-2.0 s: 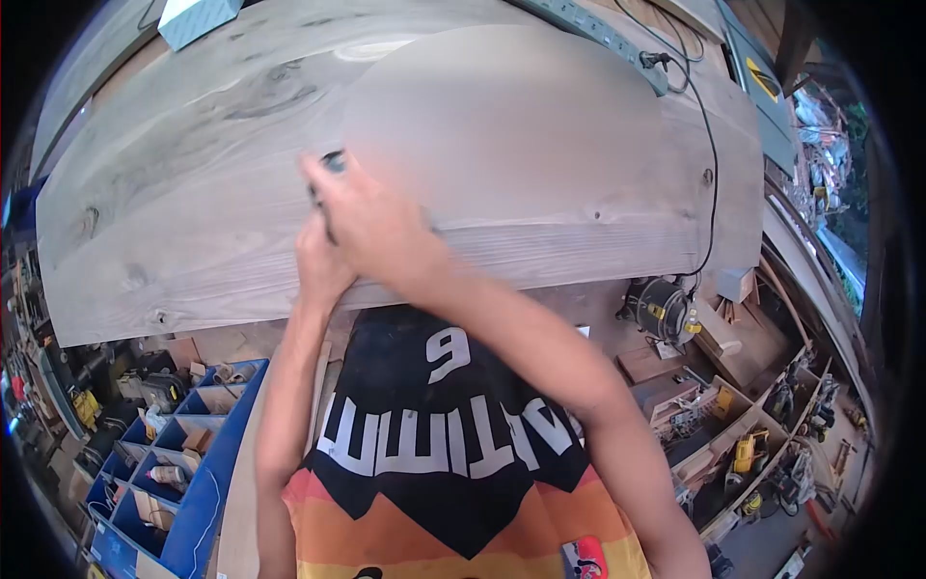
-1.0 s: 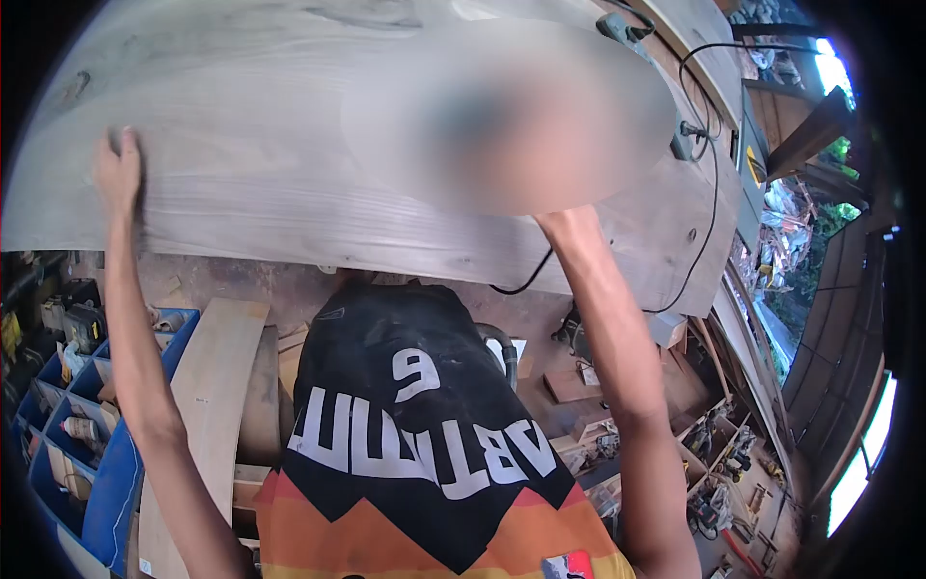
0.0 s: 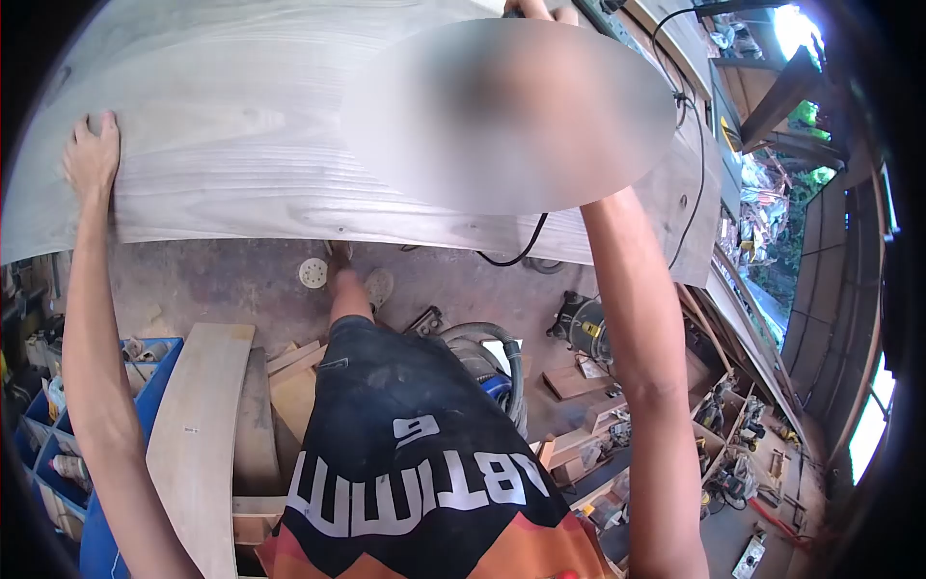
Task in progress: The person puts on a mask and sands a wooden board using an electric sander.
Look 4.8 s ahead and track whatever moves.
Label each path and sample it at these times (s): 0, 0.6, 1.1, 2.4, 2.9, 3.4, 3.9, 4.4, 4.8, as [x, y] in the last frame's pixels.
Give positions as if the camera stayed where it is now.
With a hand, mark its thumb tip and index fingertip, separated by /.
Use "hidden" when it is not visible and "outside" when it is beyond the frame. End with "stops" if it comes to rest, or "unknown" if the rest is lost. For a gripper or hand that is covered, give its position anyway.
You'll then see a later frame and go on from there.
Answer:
teal electric orbital sander: [485, 80] [539, 120] [524, 99] [547, 106] [531, 90] [581, 137] [565, 142] [555, 148] [524, 143]
right hand: [491, 51]/[517, 12] [542, 108]/[568, 71] [526, 79]/[545, 42] [559, 89]/[584, 60] [543, 69]/[565, 40] [591, 126]/[617, 100] [578, 134]/[603, 104] [565, 145]/[587, 112] [538, 141]/[562, 105]

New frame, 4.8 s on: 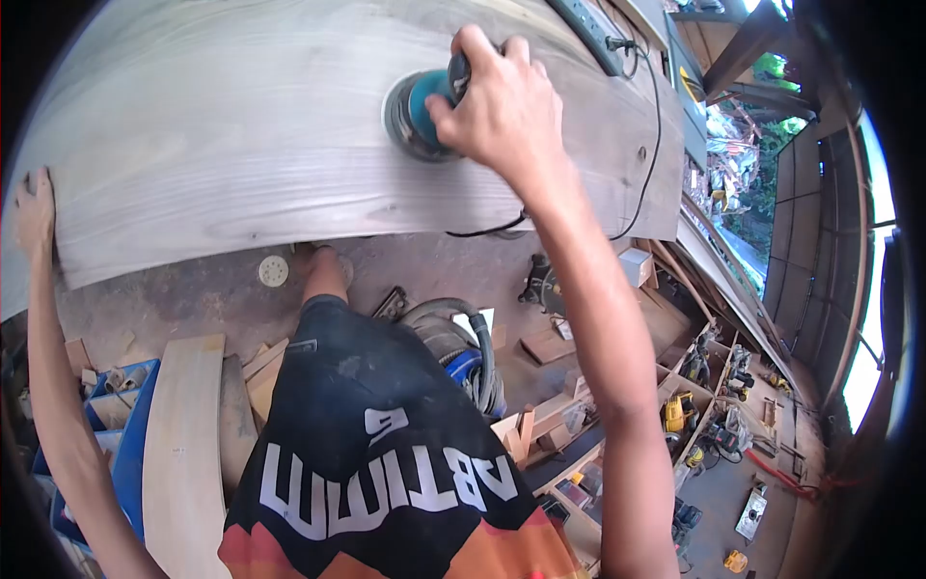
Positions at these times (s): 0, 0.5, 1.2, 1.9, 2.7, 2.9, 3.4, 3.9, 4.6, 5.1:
teal electric orbital sander: [430, 110] [350, 123] [512, 119] [615, 179] [468, 137] [483, 122] [611, 159] [639, 169] [584, 155] [495, 113]
right hand: [446, 105]/[468, 60] [289, 172]/[280, 92] [504, 130]/[543, 65] [612, 204]/[631, 178] [483, 138]/[516, 85] [495, 119]/[519, 80] [620, 152]/[628, 141] [660, 173]/[669, 170] [603, 175]/[619, 145] [475, 133]/[518, 65]

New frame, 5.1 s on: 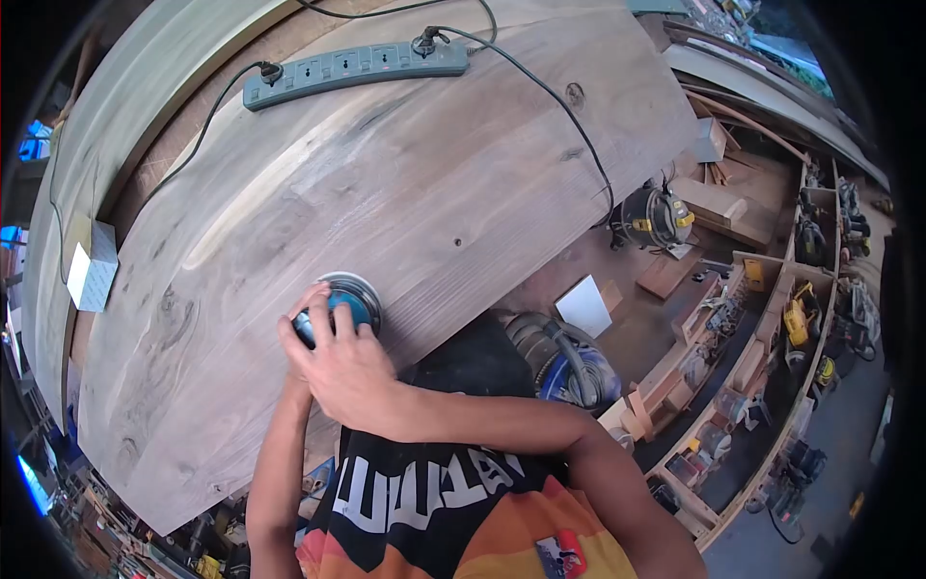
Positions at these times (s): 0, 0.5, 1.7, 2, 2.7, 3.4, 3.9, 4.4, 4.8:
teal electric orbital sander: [337, 311] [407, 218] [526, 119] [461, 186] [323, 305] [355, 212] [295, 221] [253, 272] [249, 285]
left hand: [349, 324]/[336, 294] [409, 239]/[400, 195] [498, 161]/[498, 131] [446, 221]/[435, 187] [322, 300]/[289, 263] unknown
right hand: [320, 374]/[292, 315] [368, 245]/[374, 201] [523, 95]/[540, 64] [430, 183]/[438, 145] [331, 309]/[309, 262] [365, 208]/[351, 167] [308, 221]/[287, 187] [261, 270]/[235, 245] [260, 284]/[233, 260]

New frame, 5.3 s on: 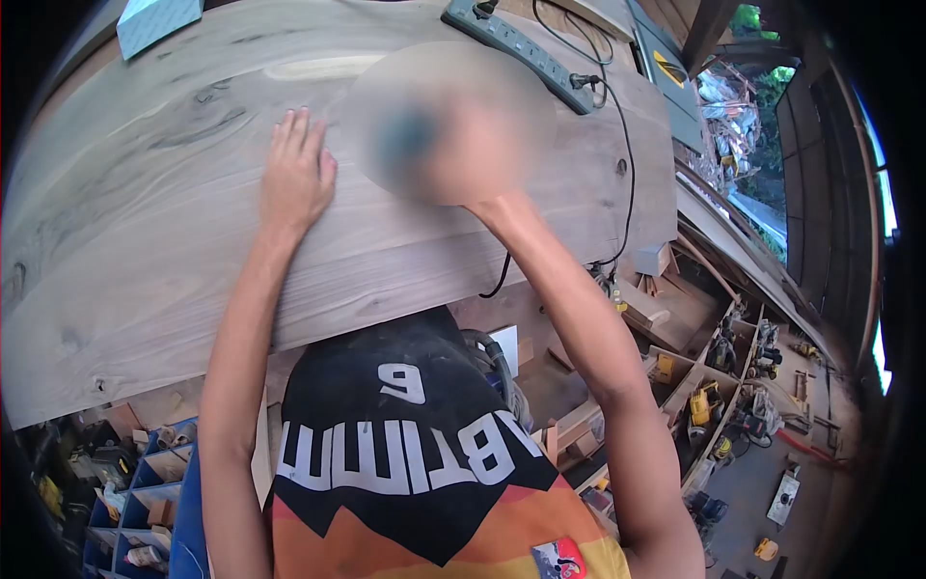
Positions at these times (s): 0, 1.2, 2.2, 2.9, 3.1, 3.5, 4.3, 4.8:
teal electric orbital sander: [411, 139] [484, 129] [403, 97] [410, 106] [459, 102] [474, 116] [374, 116] [328, 123]
left hand: [323, 152]/[320, 119] [412, 311]/[421, 286] [418, 302]/[420, 277] [377, 208]/[374, 178] [387, 194]/[376, 149] [394, 188]/[380, 141] [286, 193]/[271, 159] [213, 252]/[189, 215]
right hand: [421, 141]/[436, 107] [487, 128]/[508, 97] [406, 90]/[421, 52] [417, 89]/[433, 53] [466, 86]/[487, 55] [479, 122]/[498, 78] [375, 102]/[392, 57] [328, 113]/[334, 66]

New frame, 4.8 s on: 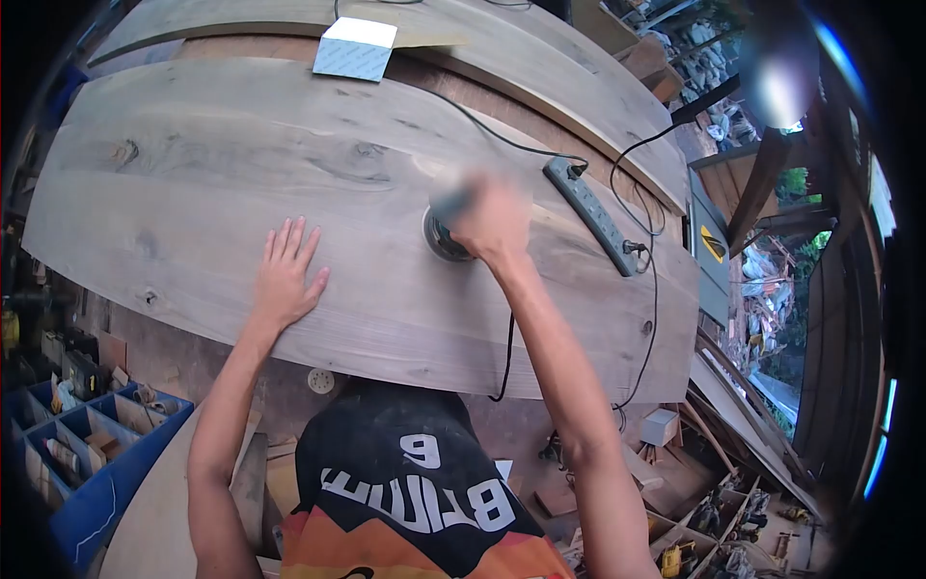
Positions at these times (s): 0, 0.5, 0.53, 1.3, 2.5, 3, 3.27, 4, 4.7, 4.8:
teal electric orbital sander: [453, 221] [420, 204] [419, 200] [428, 198] [501, 234] [465, 216] [469, 221] [545, 242] [538, 254] [549, 249]
left hand: [321, 268]/[317, 230] [342, 259]/[348, 231] [342, 255]/[348, 227] [344, 235]/[348, 215] [430, 270]/[446, 244] [407, 223]/[407, 212] [412, 222]/[411, 206] [523, 388]/[538, 369] [480, 279]/[488, 244] [482, 284]/[491, 250]
right hand: [456, 215]/[472, 184] [430, 192]/[439, 165] [430, 190]/[439, 164] [433, 193]/[443, 170] [510, 226]/[527, 204] [467, 212]/[484, 187] [476, 217]/[491, 189] [550, 239]/[569, 217] [546, 248]/[562, 227] [552, 247]/[570, 227]

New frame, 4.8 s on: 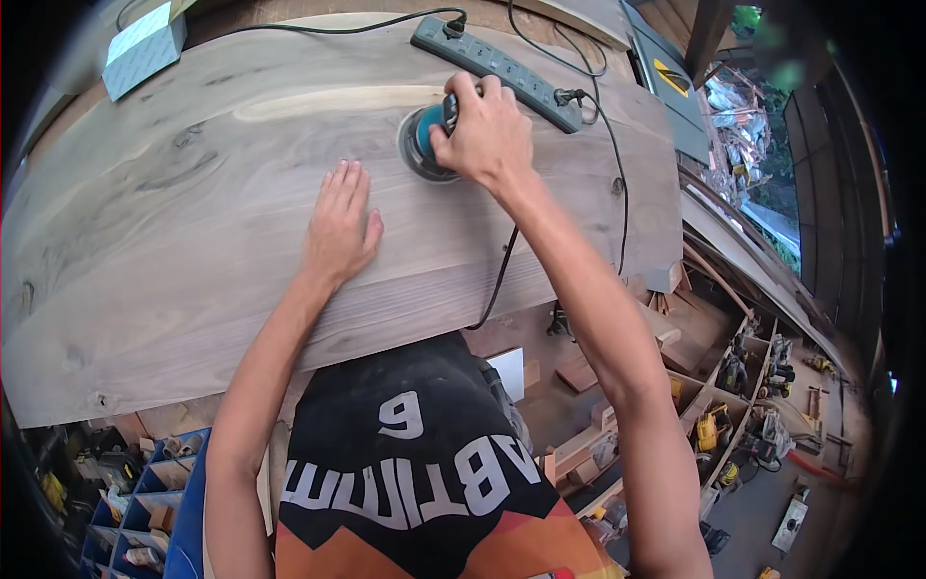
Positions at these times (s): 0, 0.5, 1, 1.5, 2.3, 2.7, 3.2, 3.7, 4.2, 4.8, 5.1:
teal electric orbital sander: [433, 138] [512, 141] [551, 139] [546, 141] [488, 126] [474, 115] [485, 193] [490, 184] [470, 174] [429, 183] [434, 176]
left hand: [371, 213]/[363, 168] [425, 203]/[430, 170] [478, 191]/[488, 162] [475, 214]/[480, 181] [444, 240]/[455, 227] [452, 243]/[451, 234] [481, 259]/[477, 211] [495, 214]/[484, 176] [475, 201]/[463, 167] [440, 207]/[422, 176] [445, 206]/[429, 174]
right hand: [437, 133]/[452, 98] [517, 131]/[539, 104] [555, 128]/[576, 108] [541, 142]/[559, 111] [487, 127]/[505, 95] [471, 129]/[488, 97] [491, 209]/[499, 171] [500, 200]/[504, 167] [477, 188]/[477, 156] [438, 194]/[434, 164] [442, 192]/[441, 160]

